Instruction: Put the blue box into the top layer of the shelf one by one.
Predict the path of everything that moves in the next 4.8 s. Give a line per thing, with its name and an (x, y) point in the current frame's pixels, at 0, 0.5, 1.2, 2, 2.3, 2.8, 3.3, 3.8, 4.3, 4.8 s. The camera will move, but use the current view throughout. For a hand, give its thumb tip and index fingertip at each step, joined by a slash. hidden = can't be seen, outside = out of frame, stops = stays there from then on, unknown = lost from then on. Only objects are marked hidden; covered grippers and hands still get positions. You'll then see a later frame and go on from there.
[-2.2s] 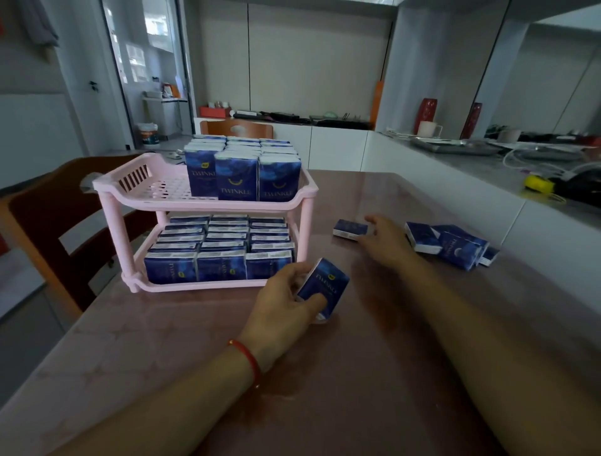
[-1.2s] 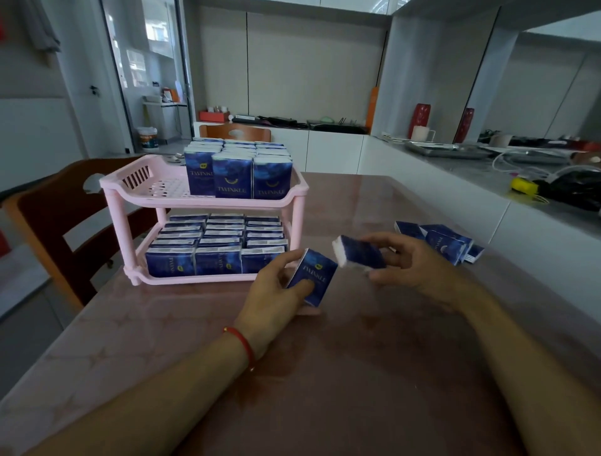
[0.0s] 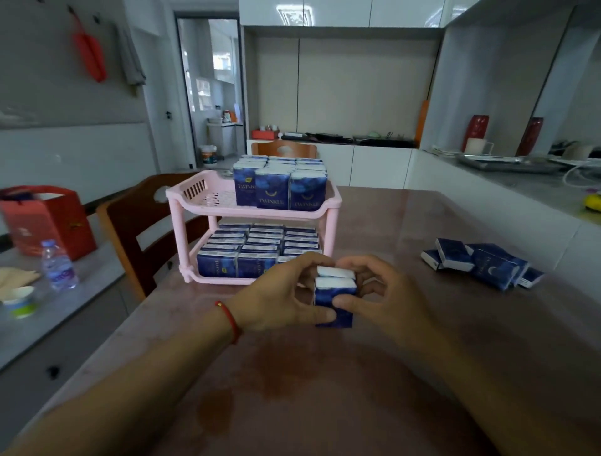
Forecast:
blue Twinkle box: (335, 274) (223, 149) hidden hidden hidden hidden hidden hidden hidden hidden
blue Twinkle box: (334, 302) (229, 180) hidden hidden hidden hidden hidden hidden hidden hidden
blue Twinkle box: (496, 269) (496, 269) (496, 269) (496, 269) (496, 269) (491, 268) (416, 282) (407, 274) (399, 265) (406, 274)
blue Twinkle box: (454, 254) (454, 254) (454, 254) (454, 254) (454, 254) (454, 254) (459, 261) (454, 260) (415, 280) (400, 297)
left hand: (331, 313)/(332, 266) (223, 183)/(221, 154) (237, 195)/(238, 159) (285, 234)/(294, 217) (394, 298)/(406, 275) (411, 299)/(422, 276) (417, 291)/(417, 263) (407, 277)/(403, 258) (413, 295)/(402, 263) (405, 315)/(402, 273)
right hand: (334, 302)/(340, 264) (298, 254)/(294, 229) (327, 278)/(316, 255) (349, 265)/(349, 243) (421, 262)/(438, 247) (497, 274)/(507, 260) (450, 259)/(458, 252) (459, 276)/(460, 243) (438, 282)/(429, 236) (402, 291)/(403, 265)

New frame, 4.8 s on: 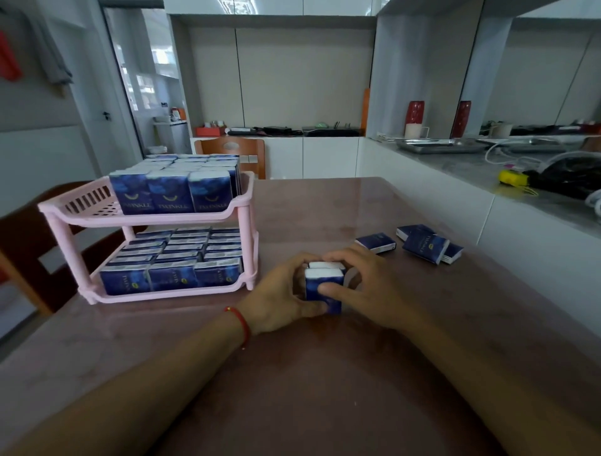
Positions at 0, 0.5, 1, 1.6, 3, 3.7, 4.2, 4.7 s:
blue Twinkle box: (325, 266) (233, 262) (61, 94) (110, 156) hidden hidden hidden hidden
blue Twinkle box: (324, 290) (239, 293) (80, 132) (127, 179) (121, 169) stops
blue Twinkle box: (426, 245) (426, 245) hidden hidden (434, 243) (346, 278) (340, 276) (333, 269)
blue Twinkle box: (452, 253) (452, 253) (452, 253) (452, 253) (452, 253) (452, 253) (427, 254) (385, 266)
left hand: (327, 308)/(324, 265) (242, 315)/(241, 244) (89, 237)/(42, 213) (81, 237)/(45, 212) (266, 287)/(261, 245) (347, 272)/(340, 248) (340, 274)/(336, 250) (335, 273)/(323, 253)
right hand: (320, 285)/(323, 257) (238, 291)/(232, 252) (82, 117)/(89, 103) (123, 171)/(129, 163) (401, 268)/(396, 257) (364, 293)/(347, 260) (426, 256)/(440, 248) (374, 269)/(387, 245)

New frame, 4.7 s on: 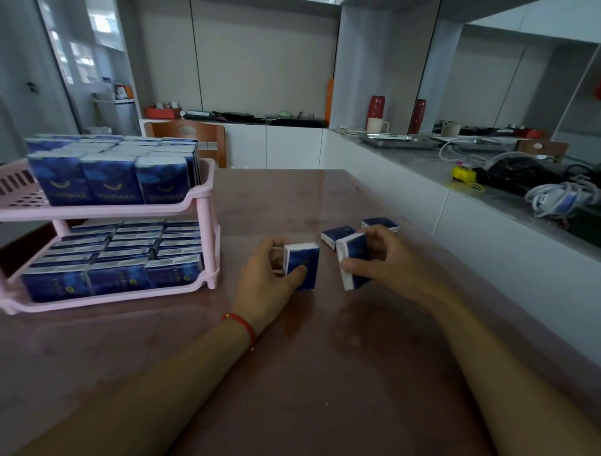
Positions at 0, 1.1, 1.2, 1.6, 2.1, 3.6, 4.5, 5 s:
blue Twinkle box: (301, 265) (225, 252) (180, 211) outside (26, 134) hidden hidden hidden
blue Twinkle box: (354, 260) (211, 295) (150, 261) outside (26, 170) stops
blue Twinkle box: (380, 224) (380, 224) (380, 224) (380, 224) (380, 224) (380, 224) (380, 224) (367, 224)
left hand: (303, 269)/(290, 248) (209, 311)/(200, 232) (95, 263)/(76, 214) (35, 266)/outside (25, 265)/outside (35, 275)/outside (40, 278)/outside (260, 307)/(274, 271)
right hand: (343, 264)/(355, 239) (226, 285)/(224, 252) (179, 249)/(184, 212) outside (24, 163)/(49, 154) (41, 168)/(36, 148) (191, 153)/(191, 147) (363, 229)/(370, 218)

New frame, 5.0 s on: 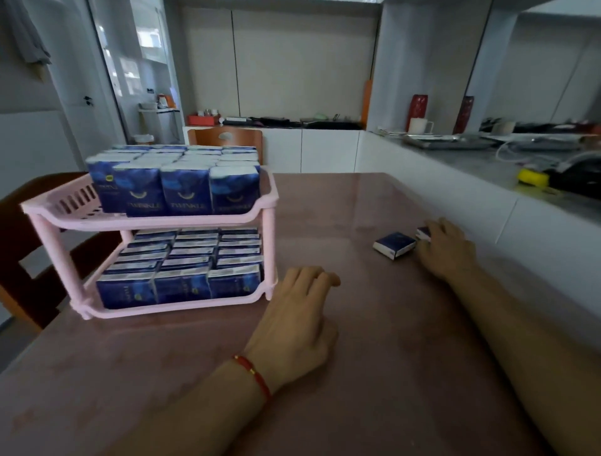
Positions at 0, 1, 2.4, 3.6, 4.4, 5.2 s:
blue Twinkle box: (425, 233) (325, 300) (181, 237) (37, 156) hidden hidden
blue Twinkle box: (394, 245) (394, 245) (181, 280) (98, 191) (104, 192) (104, 192)
left hand: (324, 325)/(337, 286) (327, 301)/(324, 275) (210, 290)/(200, 220) (100, 265)/(44, 229) (86, 272)/(90, 264) (84, 271)/(92, 263)
right hand: (421, 238)/(428, 226) (361, 242)/(361, 226) (204, 265)/(194, 217) (89, 184)/(96, 156) (234, 169)/(227, 158) (239, 165)/(249, 138)

